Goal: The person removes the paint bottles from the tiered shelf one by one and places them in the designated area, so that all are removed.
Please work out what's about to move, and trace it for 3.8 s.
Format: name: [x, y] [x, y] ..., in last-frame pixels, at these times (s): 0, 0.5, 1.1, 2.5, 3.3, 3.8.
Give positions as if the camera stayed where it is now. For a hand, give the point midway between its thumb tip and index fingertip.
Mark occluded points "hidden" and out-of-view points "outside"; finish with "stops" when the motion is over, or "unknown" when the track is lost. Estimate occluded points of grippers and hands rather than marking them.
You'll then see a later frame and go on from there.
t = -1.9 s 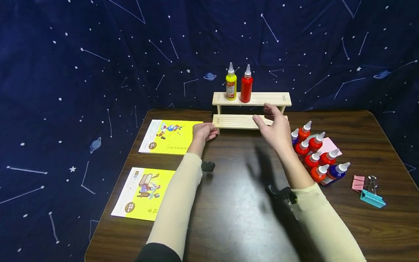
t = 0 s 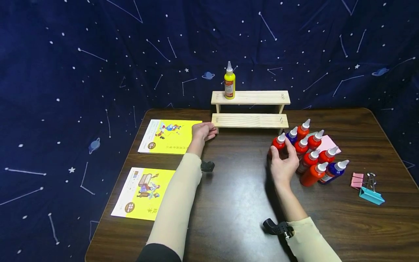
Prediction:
yellow paint bottle: [230, 83] [230, 83] [230, 83] [229, 82] [238, 123] [278, 163]
right hand: [269, 141] [272, 143] [276, 142] [219, 77] [230, 118] [269, 158]

